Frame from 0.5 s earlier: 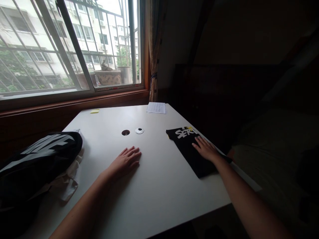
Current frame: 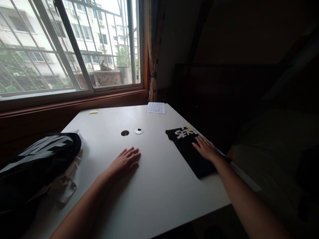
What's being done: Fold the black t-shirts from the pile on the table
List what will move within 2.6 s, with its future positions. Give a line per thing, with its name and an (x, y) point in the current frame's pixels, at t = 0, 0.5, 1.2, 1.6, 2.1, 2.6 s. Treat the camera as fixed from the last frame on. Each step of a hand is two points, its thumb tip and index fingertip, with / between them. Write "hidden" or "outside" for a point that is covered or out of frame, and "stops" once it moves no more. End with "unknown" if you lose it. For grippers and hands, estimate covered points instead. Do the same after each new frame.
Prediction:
right hand: (194, 143)/(197, 138) (179, 146)/(178, 139) (169, 140)/(169, 133) stops

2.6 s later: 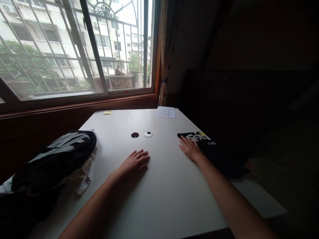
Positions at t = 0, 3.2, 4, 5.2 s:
black Nike t-shirt: (59, 157) (149, 166) (149, 159) (148, 163)
left hand: (147, 166)/(151, 157) (112, 154)/(113, 154) (73, 162)/(81, 153) unknown

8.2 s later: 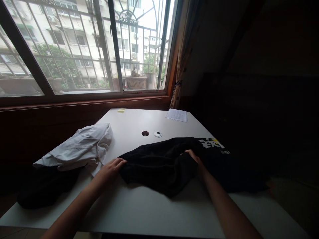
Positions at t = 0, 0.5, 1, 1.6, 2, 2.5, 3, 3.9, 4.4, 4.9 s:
black Nike t-shirt: (159, 165) (150, 182) (154, 160) (153, 171) (151, 174) (151, 180) (156, 182) (165, 183) (164, 181) (157, 179)
right hand: (186, 156)/(184, 154) (210, 149)/(207, 153) (208, 101)/(206, 101) (170, 165)/(168, 156) (169, 178)/(165, 165) (170, 201)/(167, 181) (187, 161)/(183, 151) (225, 156)/(229, 155) (216, 152)/(216, 152) (159, 154)/(159, 144)

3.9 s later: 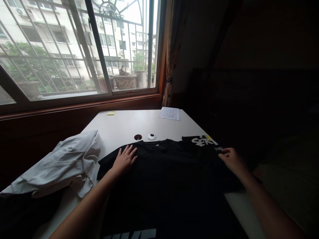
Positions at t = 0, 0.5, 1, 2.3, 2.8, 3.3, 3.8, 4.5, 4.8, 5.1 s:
black Nike t-shirt: (162, 189) (161, 188) (153, 187) (150, 187) (152, 185) (151, 180) stops
left hand: (137, 157)/(137, 149) (116, 153)/(114, 146) (102, 145)/(102, 138) (143, 151)/(140, 143) unknown
right hand: (219, 154)/(222, 152) (210, 151)/(210, 151) (154, 159)/(153, 148) (154, 148)/(154, 140) (158, 145)/(159, 138) (153, 140)/(156, 135) (168, 140)/(170, 135) stops

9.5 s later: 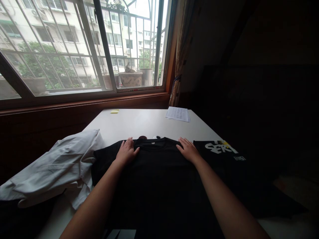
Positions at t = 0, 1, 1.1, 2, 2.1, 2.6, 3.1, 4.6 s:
black Nike t-shirt: (157, 188) (157, 188) (157, 188) (157, 188) (157, 188) (156, 190) (154, 190) (157, 195)
left hand: (139, 148)/(135, 144) (139, 148)/(138, 140) (139, 148)/(139, 140) (140, 148)/(139, 140) (140, 148)/(139, 140) (140, 148)/(138, 139) (141, 148)/(141, 139) (212, 213)/(221, 204)
right hand: (177, 145)/(178, 140) (177, 145)/(178, 140) (177, 145)/(178, 140) (177, 145)/(177, 140) (177, 145)/(177, 140) (192, 143)/(191, 139) (210, 155)/(214, 154) (217, 157)/(217, 146)

